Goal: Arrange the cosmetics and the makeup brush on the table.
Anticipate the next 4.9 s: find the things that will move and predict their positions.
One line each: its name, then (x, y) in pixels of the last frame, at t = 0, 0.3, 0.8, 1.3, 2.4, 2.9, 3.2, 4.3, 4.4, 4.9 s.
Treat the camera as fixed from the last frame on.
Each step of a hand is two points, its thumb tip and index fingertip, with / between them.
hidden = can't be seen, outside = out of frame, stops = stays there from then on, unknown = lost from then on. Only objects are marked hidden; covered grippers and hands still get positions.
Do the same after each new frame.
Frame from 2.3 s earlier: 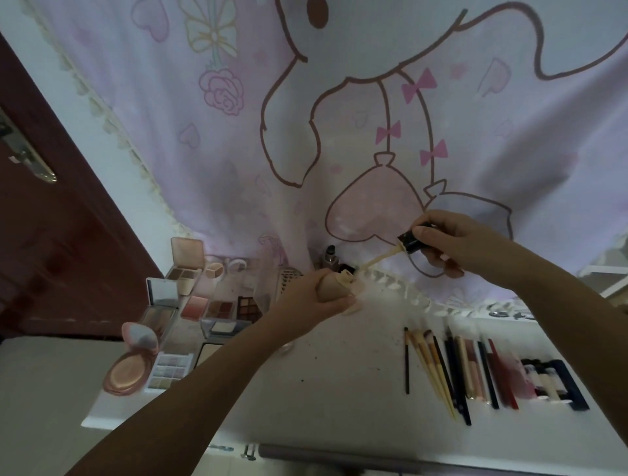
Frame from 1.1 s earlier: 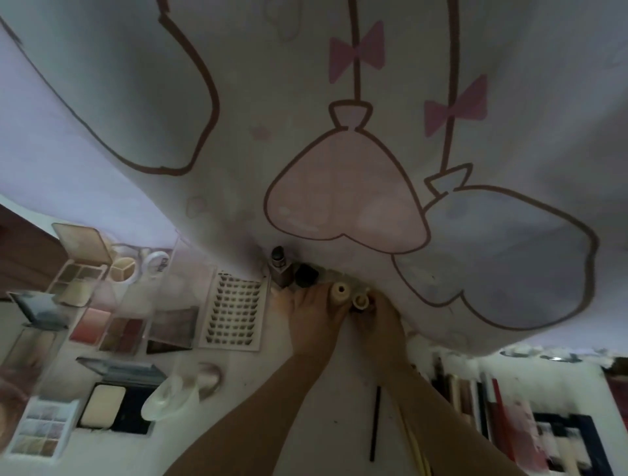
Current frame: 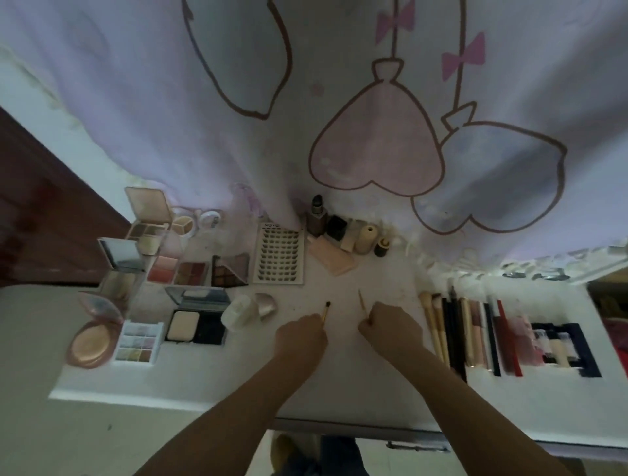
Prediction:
thin black makeup brush: (322, 324) (278, 326) (276, 336) stops
thin wooden makeup brush: (366, 314) (294, 322) (289, 333) stops
wooden brush with pale bristles: (433, 329) (433, 329) (433, 329) (430, 320) (304, 329) stops
wooden brush with dark-tipped bristles: (443, 332) (443, 332) (443, 332) (444, 332) (326, 334) stops
black eyeliner pencil: (448, 334) (448, 334) (448, 334) (448, 334) (448, 334) (462, 351) (448, 325) (338, 334) (335, 334) (323, 339)
short black pencil cap: hidden hidden hidden hidden hidden hidden (454, 312) (371, 315) (357, 324) (335, 345)
left hand: (320, 322)/(315, 330) (277, 322)/(272, 322) (342, 328)/(328, 332) (417, 313)/(410, 313) (352, 311)/(337, 312) (433, 323)/(431, 335) (430, 325)/(419, 321) (336, 315)/(333, 328) (334, 311)/(321, 315) (324, 309)/(311, 297)
right hand: (362, 318)/(373, 321) (295, 325)/(305, 328) (384, 311)/(390, 319) (439, 304)/(442, 308) (363, 301)/(373, 315) (442, 295)/(446, 305) (424, 294)/(445, 315) (364, 315)/(369, 326) (352, 318)/(362, 332) (332, 317)/(341, 336)

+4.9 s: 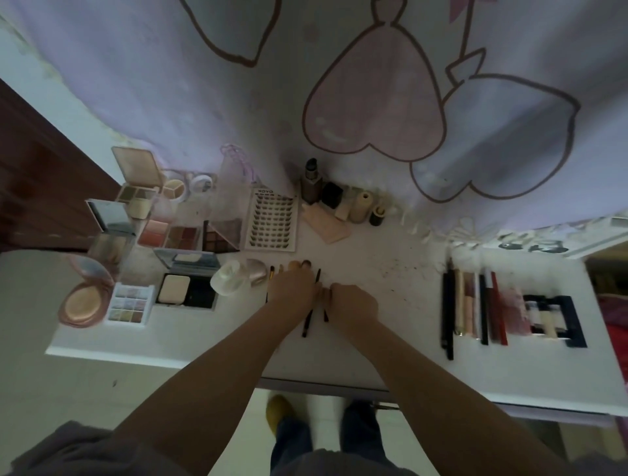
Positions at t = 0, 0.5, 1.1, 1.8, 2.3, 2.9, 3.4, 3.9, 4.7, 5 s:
slim black eyebrow pencil: (444, 310) (448, 318) (441, 298) (389, 319) (353, 314) (325, 302) (339, 305) stops
short black pencil cap: hidden hidden (467, 290) (412, 333) (401, 309) (341, 311) (357, 309) (357, 306) stops
long black makeup pencil: (450, 309) (450, 309) (450, 309) (450, 309) (450, 309) (450, 309) (450, 309) (450, 309) (403, 272) (385, 283)
left hand: (317, 276)/(305, 264) (437, 298)/(426, 298) (425, 301)/(418, 296) (385, 304)/(379, 308) (354, 289)/(346, 307) (332, 276)/(313, 288) (338, 275)/(320, 290) (378, 265)/(364, 268) (396, 273)/(389, 276) (391, 278)/(383, 283)
right hand: (325, 284)/(333, 304) (448, 270)/(450, 282) (424, 270)/(440, 291) (384, 300)/(390, 324) (388, 298)/(391, 308) (338, 286)/(349, 298) (349, 287)/(358, 293) (390, 262)/(398, 275) (407, 253)/(408, 269) (392, 268)/(396, 279)

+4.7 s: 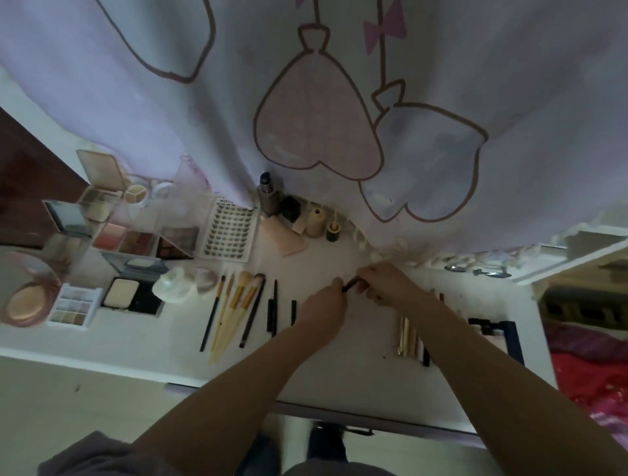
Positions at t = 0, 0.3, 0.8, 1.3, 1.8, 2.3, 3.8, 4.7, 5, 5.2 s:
long black makeup pencil: (345, 289) (326, 298) (299, 335) (296, 323) (290, 328) stops
small clear pencil cap: hidden hidden (362, 309) (333, 315) (307, 320) (307, 320) hidden hidden hidden hidden
gold mascara tube: (402, 337) (402, 337) (402, 337) (402, 337) (402, 337) (394, 310) (321, 323) (329, 310) stops
mascara wand with gold handle: hidden hidden hidden hidden hidden (404, 295) (352, 310) (358, 303) stops
left hand: (344, 289)/(338, 291) (333, 294)/(327, 298) (316, 296)/(317, 305) (306, 275)/(291, 286) (393, 314)/(384, 311) (386, 316)/(377, 310) (335, 316)/(325, 308) (340, 310)/(330, 303) (340, 308)/(329, 301) (341, 314)/(332, 300)
right hand: (356, 270)/(354, 285) (336, 283)/(338, 295) (362, 309)/(363, 311) (313, 311)/(317, 322) (418, 300)/(414, 305) (391, 283)/(403, 310) (345, 300)/(345, 330) (352, 295)/(350, 315) (352, 301)/(347, 309) (360, 299)/(357, 314)

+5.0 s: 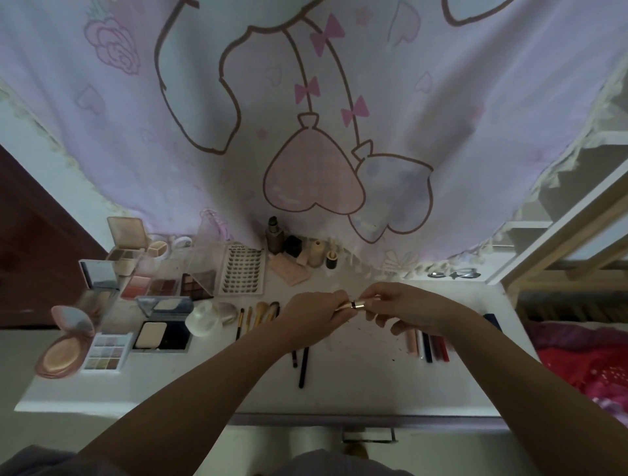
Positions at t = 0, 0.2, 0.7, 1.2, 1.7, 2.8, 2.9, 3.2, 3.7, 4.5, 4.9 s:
gold mascara tube: (344, 307) (344, 309) (340, 308) (341, 330) (323, 328) (315, 335) stops
mascara wand with gold handle: (366, 303) (366, 305) (396, 311) (381, 329) (329, 333) (332, 337) stops
pink lip gloss tube: (411, 341) (411, 341) (411, 341) (411, 341) (411, 341) (390, 319) (384, 320) (360, 316) (344, 301) (355, 297) (357, 298)
lip gloss wand with pink handle: hidden hidden hidden hidden hidden (398, 312) (393, 313) (371, 312) (357, 296) (367, 293) (370, 294)
left hand: (352, 308)/(341, 307) (353, 313)/(344, 305) (340, 311)/(334, 313) (343, 311)/(330, 326) (328, 315)/(310, 317) (386, 323)/(379, 322) (379, 323)/(374, 321) (358, 316)/(351, 314) (341, 302)/(332, 309) (350, 299)/(340, 303) (350, 300)/(340, 303)
right hand: (361, 298)/(358, 307) (367, 296)/(367, 310) (402, 311)/(401, 313) (378, 334)/(377, 335) (326, 335)/(334, 343) (394, 295)/(400, 321) (391, 292)/(394, 323) (363, 294)/(375, 317) (352, 283)/(359, 307) (361, 283)/(366, 300) (366, 283)/(369, 298)

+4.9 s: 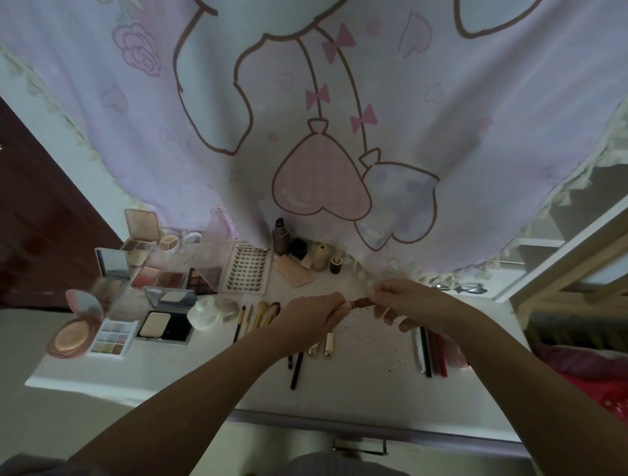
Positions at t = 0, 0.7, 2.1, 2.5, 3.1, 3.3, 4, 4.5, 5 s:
pink lip gloss tube: (354, 304) (352, 311) hidden (339, 327) stops
lip gloss wand with pink handle: (368, 301) (371, 308) hidden (341, 340) stops
silver mascara tube: (420, 351) (420, 351) (420, 351) (419, 351) (376, 311) (358, 305) (347, 303) (355, 306) (359, 309)
mascara wand with silver handle: hidden hidden hidden hidden (387, 311) (371, 306) (364, 303) (373, 307) (374, 311)
left hand: (348, 306)/(338, 308) (347, 312)/(338, 312) (362, 312)/(351, 314) (413, 328)/(403, 325) (375, 314)/(367, 319) (360, 307)/(352, 310) (355, 302)/(346, 301) (359, 307)/(351, 307) (363, 311)/(353, 309)
right hand: (365, 290)/(367, 305) (370, 299)/(368, 314) (374, 319)/(380, 330) (409, 305)/(416, 314) (380, 295)/(388, 307) (365, 290)/(369, 312) (358, 290)/(365, 308) (368, 289)/(371, 315) (368, 298)/(368, 314)

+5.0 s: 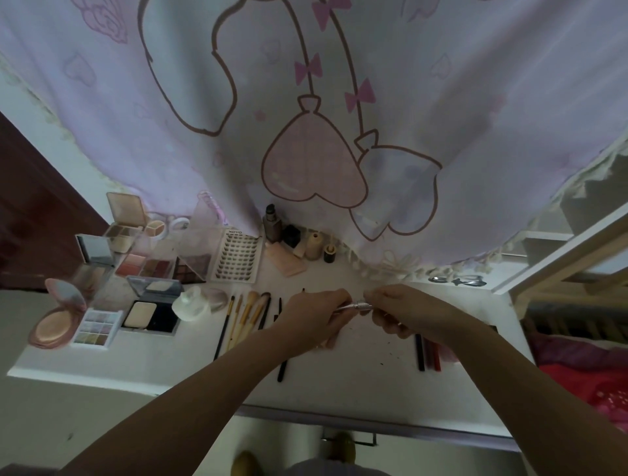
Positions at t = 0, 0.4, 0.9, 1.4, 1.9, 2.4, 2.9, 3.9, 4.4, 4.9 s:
silver mascara tube: (349, 307) (345, 309) (327, 306) (351, 336) (345, 324) (343, 335) stops
mascara wand with silver handle: (366, 306) (369, 304) (394, 306) (375, 333) (353, 328) (349, 336) stops
dark eyeliner pen: (420, 352) (420, 352) (420, 352) (420, 352) (420, 352) (420, 336) (390, 310) (359, 326) (356, 330) (354, 330)
dark eyeliner pen cap: hidden hidden hidden hidden hidden hidden (396, 308) (385, 320) (367, 325) (364, 327)
left hand: (354, 306)/(345, 304) (351, 309)/(343, 308) (325, 305)/(321, 306) (353, 316)/(337, 320) (347, 313)/(330, 312) (415, 327)/(406, 321) (386, 310)/(383, 307) (369, 300)/(357, 316) (362, 298)/(348, 307) (427, 319)/(413, 329)
right hand: (360, 294)/(360, 311) (358, 303)/(356, 309) (393, 306)/(393, 310) (370, 336)/(375, 343) (351, 330)/(357, 340) (419, 300)/(423, 311) (391, 298)/(398, 315) (384, 321)/(389, 335) (365, 321)/(373, 335) (418, 291)/(427, 294)

